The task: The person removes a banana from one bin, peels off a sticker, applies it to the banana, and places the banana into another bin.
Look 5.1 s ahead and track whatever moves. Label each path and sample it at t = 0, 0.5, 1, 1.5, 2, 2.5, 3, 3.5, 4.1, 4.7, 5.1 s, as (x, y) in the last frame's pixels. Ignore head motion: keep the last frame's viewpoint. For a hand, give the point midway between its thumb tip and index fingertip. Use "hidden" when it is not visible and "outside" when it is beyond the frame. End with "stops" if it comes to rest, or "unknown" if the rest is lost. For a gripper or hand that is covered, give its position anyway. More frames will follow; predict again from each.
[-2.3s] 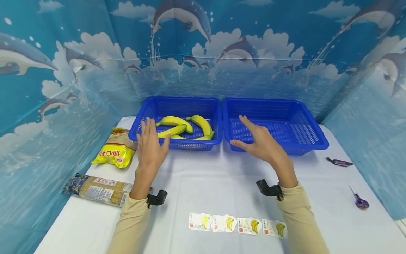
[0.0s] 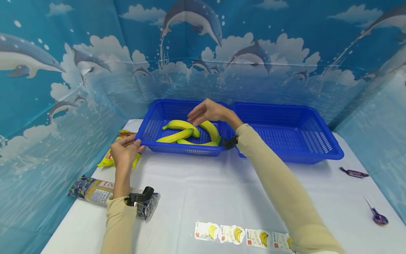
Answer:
yellow banana: (176, 136) (176, 136) (176, 136) (174, 136) (176, 136) (178, 131) (191, 124) (210, 121) (234, 139) (238, 167) (238, 177)
left hand: (144, 138) (144, 137) (144, 138) (144, 138) (144, 138) (144, 138) (144, 139) (146, 139) (147, 144) (160, 154) (195, 171)
right hand: (197, 121) (196, 123) (195, 127) (195, 129) (196, 127) (202, 120) (218, 115) (240, 119) (268, 143) (273, 174) (271, 183)

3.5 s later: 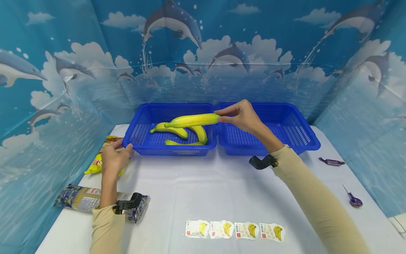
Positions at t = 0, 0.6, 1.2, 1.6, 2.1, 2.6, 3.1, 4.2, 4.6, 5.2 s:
yellow banana: (193, 119) (216, 135) (223, 162) (224, 172) (226, 176) stops
strip of banana stickers: (235, 230) (235, 230) (235, 230) (235, 230) (235, 230) (235, 230) (237, 233) (219, 226) (214, 210) (213, 208)
white banana sticker: (271, 232) (271, 232) (271, 232) (271, 232) (271, 232) (271, 232) (271, 236) (251, 217) (247, 207) (243, 202)
left hand: (133, 143) (135, 147) (148, 156) (182, 169) (249, 218) (259, 226) (253, 232) (241, 219) (240, 205) (239, 201)
right hand: (223, 116) (249, 137) (256, 166) (255, 175) (255, 181) (255, 180) (254, 182) (252, 190) (247, 204) (242, 201)

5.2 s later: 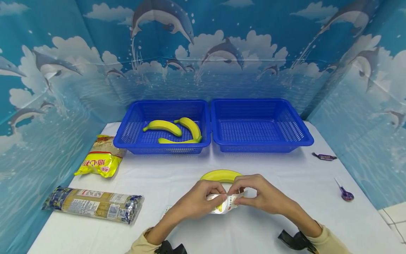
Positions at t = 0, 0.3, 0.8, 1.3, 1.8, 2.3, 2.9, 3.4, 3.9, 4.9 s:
strip of banana stickers: (207, 207) (207, 205) (206, 207) (209, 217) (209, 225) stops
white banana sticker: (237, 200) (237, 198) (236, 199) (242, 203) (242, 195) (236, 189) (227, 178) (224, 175) stops
left hand: (233, 199) (232, 199) (230, 197) (233, 207) (239, 216) (234, 194) (223, 178) stops
right hand: (236, 200) (237, 199) (241, 199) (245, 197) (245, 191) (238, 184) (236, 173) (235, 170) (234, 170) (232, 174)

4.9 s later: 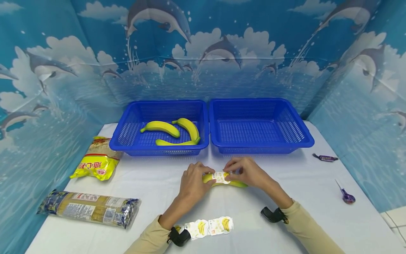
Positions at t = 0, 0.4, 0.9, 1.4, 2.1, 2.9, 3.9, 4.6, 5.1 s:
yellow banana: (220, 179) (220, 179) (220, 181) (224, 180) (236, 176) (254, 138) (236, 113) (238, 114) (237, 120)
white banana sticker: (221, 177) (222, 177) (223, 180) (226, 177) (238, 172) (258, 135) (241, 112) (242, 114) (241, 120)
left hand: (221, 177) (221, 177) (221, 180) (224, 177) (221, 163) (223, 152) (220, 146) stops
right hand: (230, 176) (232, 178) (232, 181) (235, 172) (248, 166) (266, 128) (249, 108) (252, 111) (251, 117)

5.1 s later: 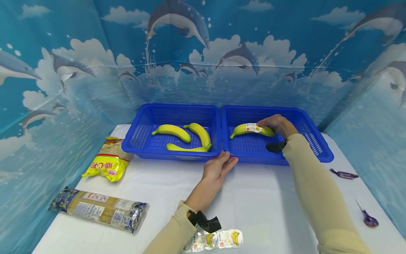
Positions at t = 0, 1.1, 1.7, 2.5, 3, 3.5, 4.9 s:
left hand: (234, 154) (232, 155) (231, 165) (209, 153) (176, 141) (145, 134) (129, 142)
right hand: (265, 125) (263, 120) (262, 105) (242, 114) (229, 120) (220, 123) (196, 121)

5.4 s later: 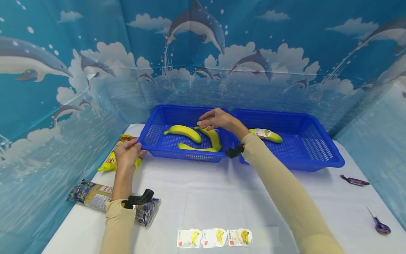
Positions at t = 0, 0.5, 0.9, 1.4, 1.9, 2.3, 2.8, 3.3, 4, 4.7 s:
yellow banana: (184, 131) (184, 131) (184, 131) (184, 131) (184, 130) (184, 130) (185, 129) (188, 125) (202, 120) (226, 142)
right hand: (204, 122) (204, 120) (201, 122) (198, 127) (199, 131) (198, 133) (198, 129) (197, 121) (217, 116) (245, 139)

